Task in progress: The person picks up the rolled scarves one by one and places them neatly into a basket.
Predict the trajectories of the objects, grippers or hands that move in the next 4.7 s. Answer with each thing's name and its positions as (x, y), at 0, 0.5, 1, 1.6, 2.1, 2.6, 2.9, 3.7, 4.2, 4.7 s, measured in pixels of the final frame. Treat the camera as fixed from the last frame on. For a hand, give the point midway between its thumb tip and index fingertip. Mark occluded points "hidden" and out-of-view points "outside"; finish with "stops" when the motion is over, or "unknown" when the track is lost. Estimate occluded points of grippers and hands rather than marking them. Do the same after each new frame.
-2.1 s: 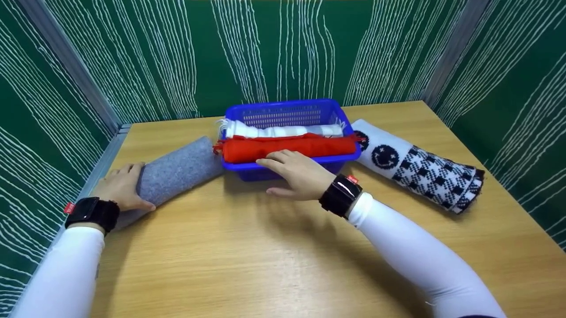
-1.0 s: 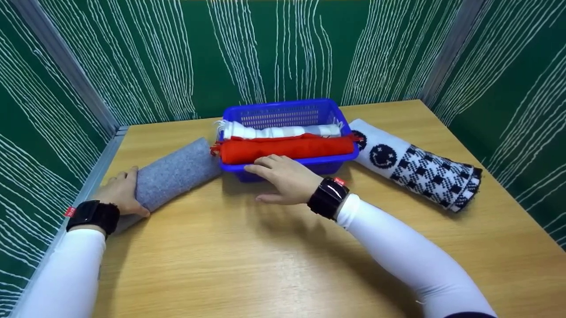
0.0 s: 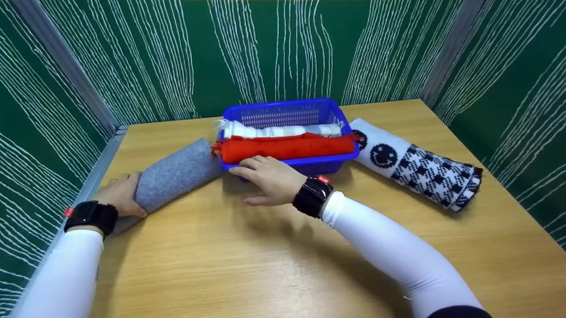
rolled grey scarf: (165, 178) (166, 180) (166, 182) (166, 185) (167, 187) (167, 189) (167, 192) (167, 196) stops
right hand: (248, 186) (242, 188) (232, 189) (224, 194) (218, 195) (214, 197) (211, 200) (205, 207) (204, 203) (206, 197)

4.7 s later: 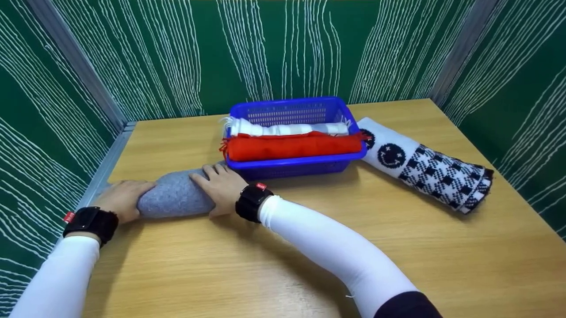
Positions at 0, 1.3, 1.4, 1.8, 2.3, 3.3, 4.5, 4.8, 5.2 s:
rolled grey scarf: (173, 194) (174, 195) (174, 195) (175, 195) (176, 196) (171, 195) (159, 179) (156, 175) (154, 169)
left hand: (161, 194) (162, 199) (162, 199) (162, 200) (161, 199) (156, 191) (146, 176) (148, 173) (145, 167)
right hand: (212, 194) (219, 194) (220, 195) (221, 196) (221, 196) (221, 191) (214, 180) (210, 173) (208, 169)

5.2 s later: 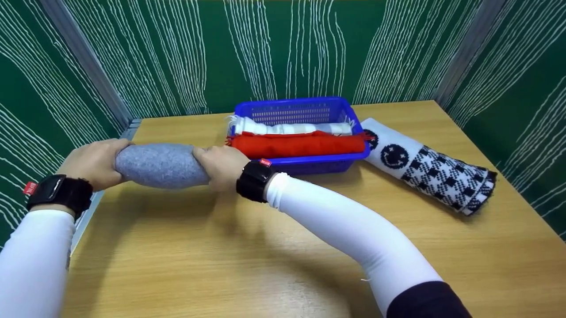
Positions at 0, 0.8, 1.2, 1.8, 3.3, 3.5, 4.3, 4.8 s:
rolled grey scarf: (159, 165) (156, 153) (159, 145) (173, 134) (210, 118) (214, 117) (232, 111) (241, 111)
left hand: (150, 163) (146, 151) (149, 144) (159, 134) (188, 120) (193, 119) (208, 113) (217, 112)
right hand: (213, 166) (212, 151) (217, 145) (230, 134) (262, 115) (266, 114) (284, 107) (293, 105)

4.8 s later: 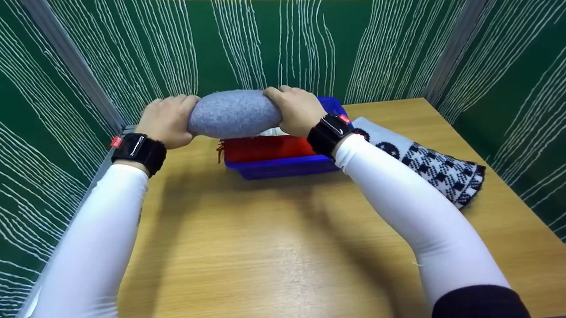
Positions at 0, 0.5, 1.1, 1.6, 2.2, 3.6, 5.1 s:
rolled grey scarf: (233, 114) (242, 112) (257, 109) (266, 109) (276, 109) (292, 110) (293, 101)
left hand: (208, 116) (217, 113) (230, 111) (242, 113) (249, 111) (274, 115) (269, 102)
right hand: (284, 107) (293, 105) (305, 103) (314, 103) (321, 106) (339, 105) (342, 98)

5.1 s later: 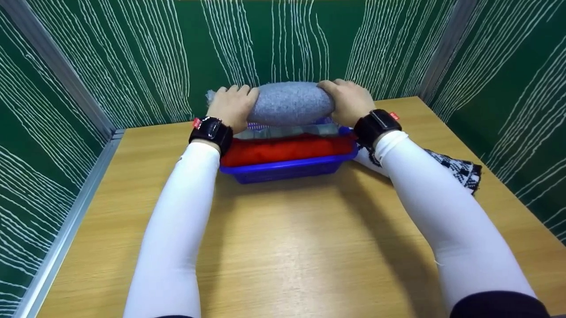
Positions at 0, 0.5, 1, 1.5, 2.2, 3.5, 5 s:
rolled grey scarf: (287, 103) (287, 104) (288, 108) (287, 112) (285, 116) (281, 114) (278, 112)
left hand: (263, 104) (264, 100) (266, 107) (265, 112) (270, 117) (258, 113) (264, 117)
right hand: (337, 99) (335, 100) (332, 103) (332, 107) (328, 115) (328, 113) (333, 112)

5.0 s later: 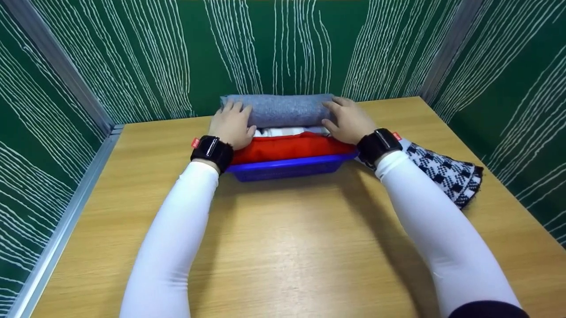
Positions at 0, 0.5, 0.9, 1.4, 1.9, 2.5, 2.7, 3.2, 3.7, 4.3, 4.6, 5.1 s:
left hand: (265, 115) (271, 116) (282, 119) (295, 124) (308, 128) (317, 133) (321, 134) (332, 138) (341, 142) (342, 146) stops
right hand: (334, 111) (340, 112) (343, 116) (349, 119) (354, 121) (364, 125) (367, 126) (377, 129) (384, 135) (395, 143) (400, 147) (408, 153)

